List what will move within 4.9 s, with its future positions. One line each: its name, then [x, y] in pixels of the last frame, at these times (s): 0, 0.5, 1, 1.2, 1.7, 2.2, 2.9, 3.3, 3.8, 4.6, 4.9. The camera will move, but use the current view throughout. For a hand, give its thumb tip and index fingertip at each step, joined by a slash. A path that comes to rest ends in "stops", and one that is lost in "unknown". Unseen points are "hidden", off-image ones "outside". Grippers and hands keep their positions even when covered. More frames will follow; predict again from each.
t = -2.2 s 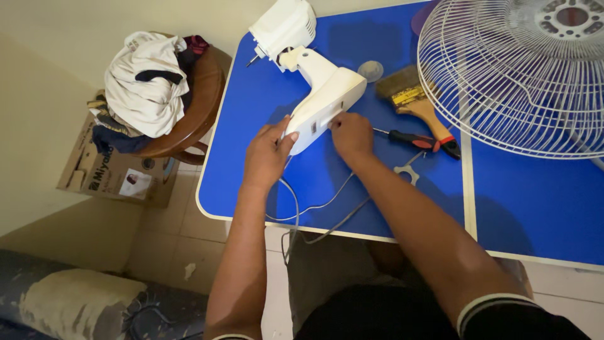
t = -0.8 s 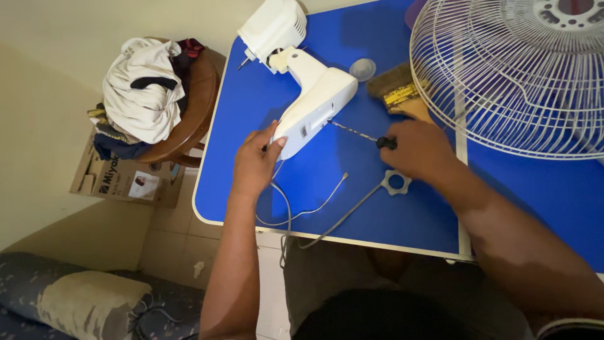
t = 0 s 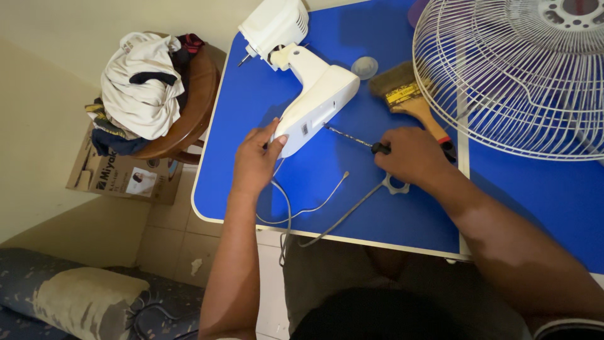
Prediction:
right hand: [379, 156]/[385, 151] [376, 156]/[384, 149] [371, 154]/[378, 152] [368, 165]/[377, 148] [367, 162]/[376, 147] [369, 154]/[376, 150] [371, 160]/[379, 144] [369, 161]/[380, 147] [367, 163]/[380, 147] [365, 158]/[376, 159] [364, 161]/[377, 153]

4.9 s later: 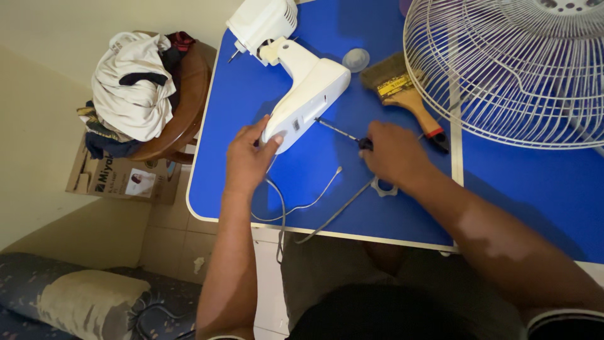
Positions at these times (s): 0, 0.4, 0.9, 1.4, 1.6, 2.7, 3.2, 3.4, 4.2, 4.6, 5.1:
right hand: [359, 153]/[373, 144] [357, 158]/[370, 140] [356, 159]/[367, 141] [352, 158]/[367, 142] [354, 155]/[367, 148] [353, 156]/[364, 151] [354, 159]/[366, 148] [354, 152]/[364, 148] [356, 155]/[367, 139] [352, 155]/[364, 143] [351, 153]/[362, 151]

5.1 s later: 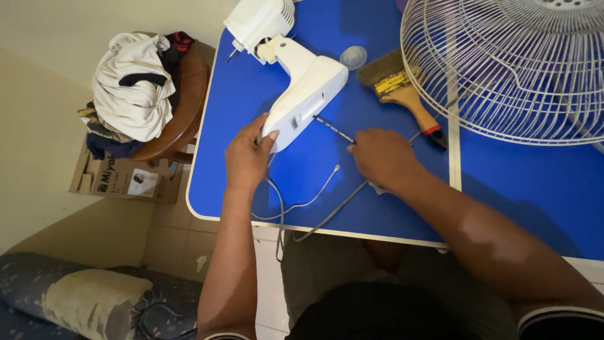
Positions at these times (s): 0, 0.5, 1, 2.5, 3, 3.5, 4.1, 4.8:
right hand: [351, 152]/[363, 149] [352, 151]/[364, 145] [351, 152]/[364, 148] [353, 157]/[363, 136] [349, 148]/[362, 141] [349, 152]/[363, 150] stops

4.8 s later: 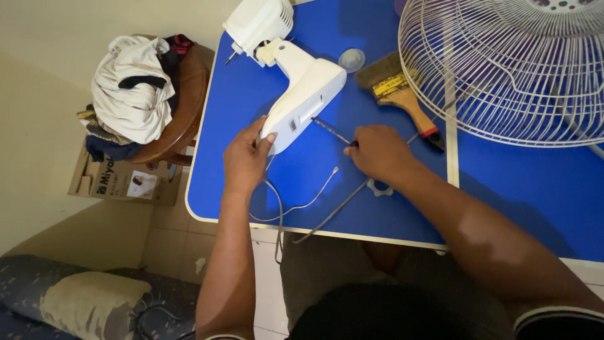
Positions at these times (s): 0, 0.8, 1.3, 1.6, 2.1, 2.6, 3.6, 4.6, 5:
white fan motor and base: [298, 75] [299, 76] [298, 76] [297, 76] [298, 76] [289, 81] [297, 90] stops
black and red screwdriver: [354, 144] [356, 144] [354, 144] [353, 144] [364, 139] [380, 121] [365, 103] stops
left hand: [274, 134]/[264, 115] [274, 136]/[264, 117] [274, 136]/[265, 117] [273, 135]/[264, 117] [273, 136]/[263, 118] [252, 136]/[244, 119] [260, 138]/[250, 120] [261, 134]/[250, 117] [261, 133]/[250, 116]
right hand: [346, 152]/[359, 148] [348, 152]/[361, 150] [352, 156]/[363, 140] [347, 152]/[361, 148] [365, 147]/[371, 140] [383, 129]/[389, 118] [403, 132]/[400, 129] [408, 139]/[411, 137] [392, 121]/[394, 120]

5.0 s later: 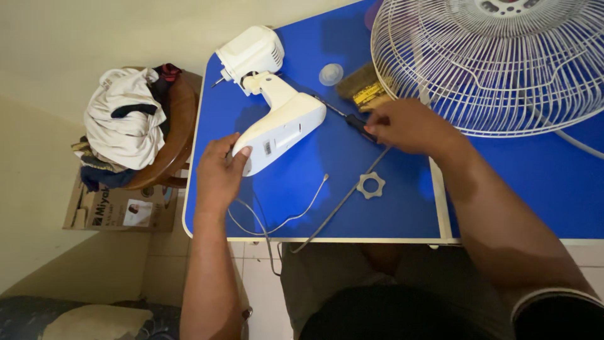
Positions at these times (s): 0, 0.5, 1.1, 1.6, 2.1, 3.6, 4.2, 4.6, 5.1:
white fan motor and base: [280, 104] [278, 102] [269, 105] stops
right hand: [371, 131]/[373, 130] [326, 123]/[328, 119] [325, 121]/[326, 118] stops

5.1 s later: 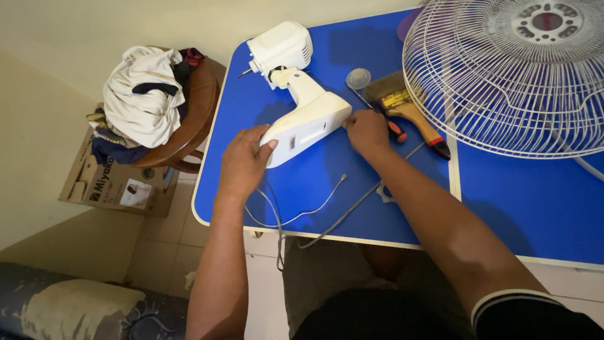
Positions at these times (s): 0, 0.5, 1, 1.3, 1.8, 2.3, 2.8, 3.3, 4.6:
right hand: [343, 123]/[349, 124] [342, 122]/[347, 120] [341, 124]/[345, 123] [343, 123]/[345, 124] [347, 122]/[352, 123] [348, 120]/[354, 123] [345, 121]/[352, 124] [346, 120]/[351, 123] [360, 119]/[364, 114]

